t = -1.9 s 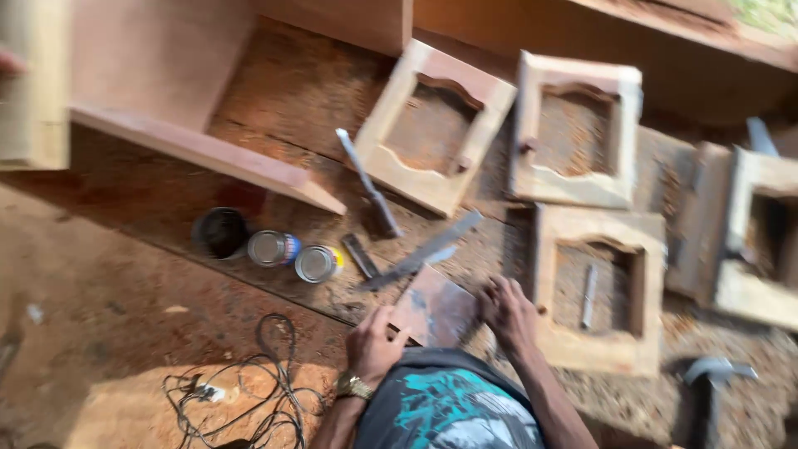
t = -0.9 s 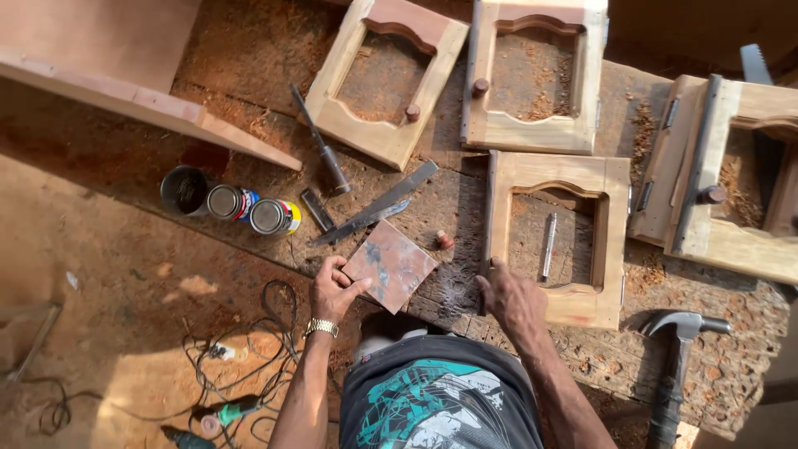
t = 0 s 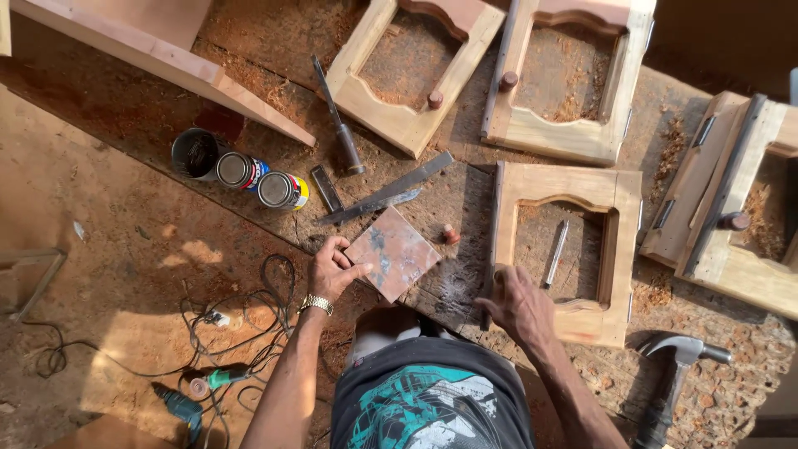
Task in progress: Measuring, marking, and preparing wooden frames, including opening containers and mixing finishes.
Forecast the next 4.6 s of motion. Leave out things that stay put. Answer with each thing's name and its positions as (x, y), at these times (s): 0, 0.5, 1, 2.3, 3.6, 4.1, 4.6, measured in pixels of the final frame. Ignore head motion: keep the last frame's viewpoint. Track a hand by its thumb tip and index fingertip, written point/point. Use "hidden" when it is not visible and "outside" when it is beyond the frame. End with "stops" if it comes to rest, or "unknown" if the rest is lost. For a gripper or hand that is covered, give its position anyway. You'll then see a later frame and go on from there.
small yellow-label can: (283, 191) (283, 191) (283, 191) (268, 208) (262, 207) (274, 214) (271, 213)
round metal can lid: (276, 190) (276, 190) (276, 190) (272, 207) (268, 210) (279, 216) (280, 215)
black-handled knife: (378, 205) (378, 205) (378, 205) (312, 246) (294, 234) (296, 243) (304, 238)
left hand: (370, 267)/(349, 245) (372, 266)/(352, 246) (357, 258)/(329, 238) (277, 229)/(266, 188) (260, 229)/(278, 196) (268, 237)/(291, 204) (267, 234)/(285, 199)
right hand: (479, 298)/(504, 275) (479, 300)/(508, 274) (416, 283)/(423, 265) (315, 247)/(318, 231) (299, 246)/(302, 242) (295, 243)/(303, 250) (304, 241)/(312, 246)

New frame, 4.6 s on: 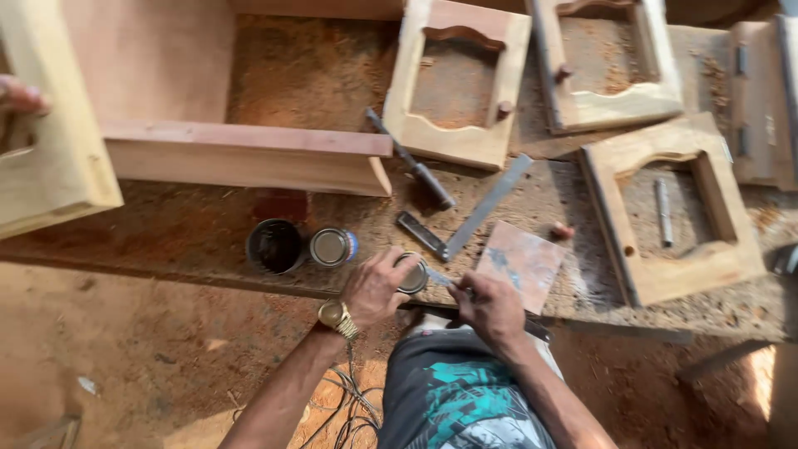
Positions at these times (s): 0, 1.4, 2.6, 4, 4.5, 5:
small yellow-label can: (410, 274) (399, 270) (402, 250) stops
small blue-label can of red paste: (333, 246) (333, 246) (323, 283) (454, 278) stops
round metal can lid: (410, 274) (359, 288) (379, 275) stops
round metal can lid: (329, 246) (329, 246) (317, 290) (456, 282) (343, 276) (351, 248)
black-handled knife: (451, 286) (405, 234) (490, 304) (490, 290) (489, 314) (540, 291)
left hand: (404, 297)/(415, 256) (370, 293)/(345, 277) (336, 295)/(297, 267) (466, 300)/(459, 265) (359, 278)/(325, 272) (388, 293)/(371, 288)
right hand: (451, 288)/(459, 290) (395, 295)/(404, 237) (493, 325)/(493, 302) (486, 305)/(486, 297) (501, 331)/(503, 312) (490, 300)/(487, 289)

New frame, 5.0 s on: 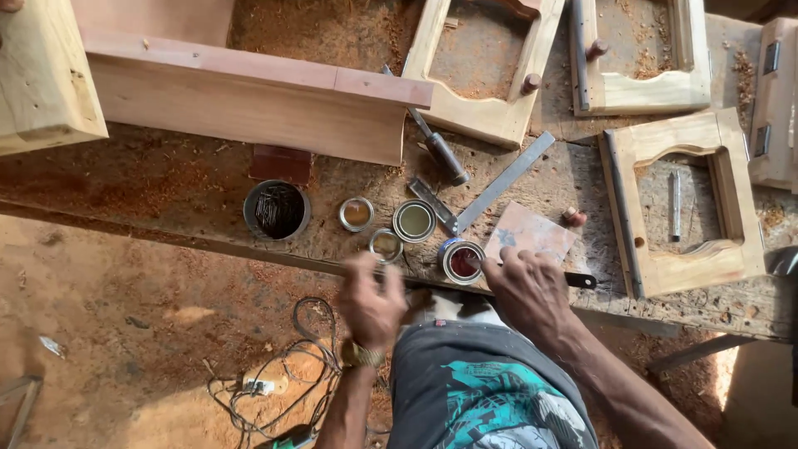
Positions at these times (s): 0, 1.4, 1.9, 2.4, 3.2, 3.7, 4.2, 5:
square pinkish mixing board: (530, 241) (530, 241) (530, 241) (530, 241) (526, 247) (550, 270) (555, 277) (556, 282)
black-handled knife: (549, 276) (504, 294) (486, 298) (489, 295) (587, 306) (580, 303) (588, 309) (600, 315)
left hand: (390, 263)/(374, 256) (460, 301)/(430, 275) (472, 334)/(455, 321) (494, 336)/(471, 320) (546, 292)/(498, 246) (557, 314)/(518, 264) (554, 326)/(521, 276) (557, 332)/(518, 276)
right hand: (496, 280)/(495, 268) (501, 305)/(509, 289) (495, 309)/(495, 285) (492, 311)/(490, 285) (599, 325)/(588, 306) (588, 318)/(586, 300) (589, 320)/(591, 306) (604, 326)/(596, 310)

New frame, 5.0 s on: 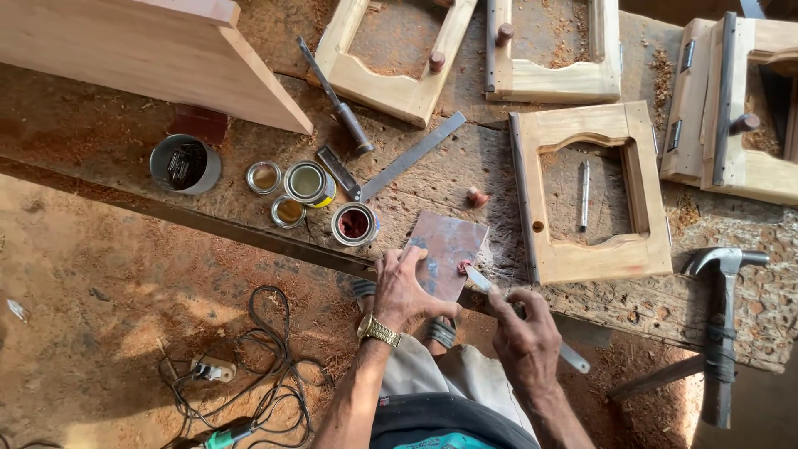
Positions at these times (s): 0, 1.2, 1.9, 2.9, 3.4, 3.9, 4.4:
square pinkish mixing board: (445, 254) (440, 249) (429, 218) (435, 228) stops
black-handled knife: (499, 297) (476, 289) (553, 327) (386, 280) (393, 277) (381, 258) (383, 266)
left hand: (456, 312)/(425, 254) (455, 309)/(420, 253) (458, 268)/(416, 218) (306, 231)/(295, 215) (308, 233)/(291, 225) (373, 252)/(349, 202) (374, 249)/(353, 208)
right hand: (505, 309)/(492, 290) (474, 302)/(477, 288) (549, 340)/(556, 327) (389, 295)/(397, 276) (396, 295)/(400, 274) (384, 279)/(389, 266) (386, 285)/(391, 277)

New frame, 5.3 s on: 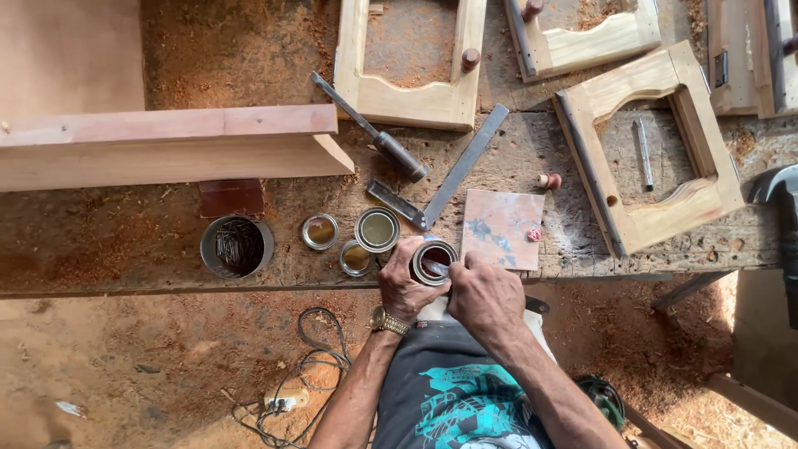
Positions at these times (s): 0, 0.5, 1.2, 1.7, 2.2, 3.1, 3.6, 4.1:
square pinkish mixing board: (503, 229) (503, 229) (503, 229) (503, 229) (503, 229) (500, 227) (494, 233) (519, 246)
small blue-label can of red paste: (434, 261) (431, 255) (433, 256) (429, 261) (429, 256) (413, 248) stops
black-handled knife: (445, 272) (452, 271) (461, 262) (473, 241) (482, 268) (579, 275) (572, 265) (560, 264)
left hand: (451, 273)/(424, 238) (450, 265)/(420, 238) (445, 266)/(422, 235) (446, 276)/(425, 234) (439, 258)/(413, 235) (546, 269)/(487, 236) (519, 264)/(470, 233) (548, 284)/(488, 258)
right hand: (460, 286)/(461, 280) (454, 279)/(459, 272) (461, 267)/(461, 267) (444, 250)/(445, 251) (490, 281)/(487, 265) (583, 292)/(584, 270) (579, 274)/(571, 256) (570, 277)/(564, 262)

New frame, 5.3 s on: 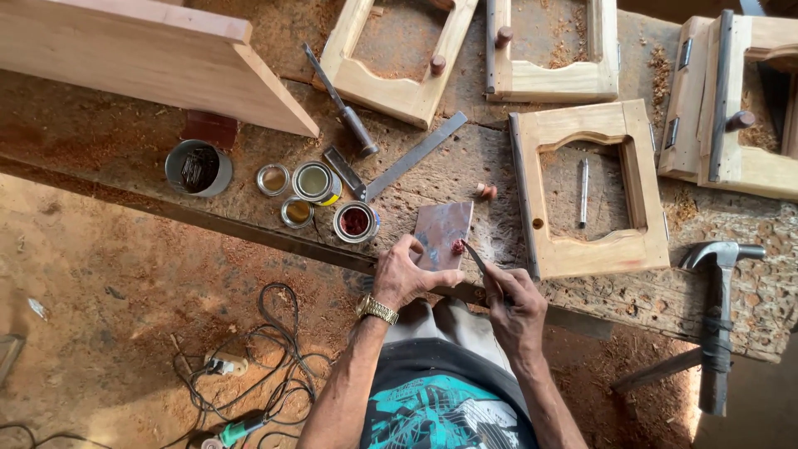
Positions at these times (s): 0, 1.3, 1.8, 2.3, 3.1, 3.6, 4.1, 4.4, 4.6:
square pinkish mixing board: (443, 237) (442, 241) (445, 247) (419, 220) (415, 215) stops
round metal can lid: (297, 212) (297, 212) (297, 212) (297, 212) (266, 201) (285, 206) stops
round metal can lid: (273, 180) (273, 180) (273, 180) (273, 180) (273, 180) (273, 180) (282, 175) (250, 189) (325, 221)
black-handled knife: (481, 266) (477, 268) (484, 286) (530, 315) (479, 275) (490, 289) (475, 275) stops
left hand: (457, 279)/(418, 252) (455, 283)/(420, 256) (462, 290)/(418, 255) (445, 267)/(403, 229) (289, 231)/(266, 217) (315, 220)/(288, 196) (296, 188)/(274, 159) (273, 193)/(241, 164) (340, 236)/(323, 214)
right hand: (487, 279)/(487, 263) (482, 282)/(478, 268) (490, 300)/(491, 285) (527, 329)/(534, 306) (471, 294)/(494, 294) (482, 305)/(500, 306) (469, 292)/(489, 285) (477, 296)/(499, 288) (474, 298)/(493, 288)

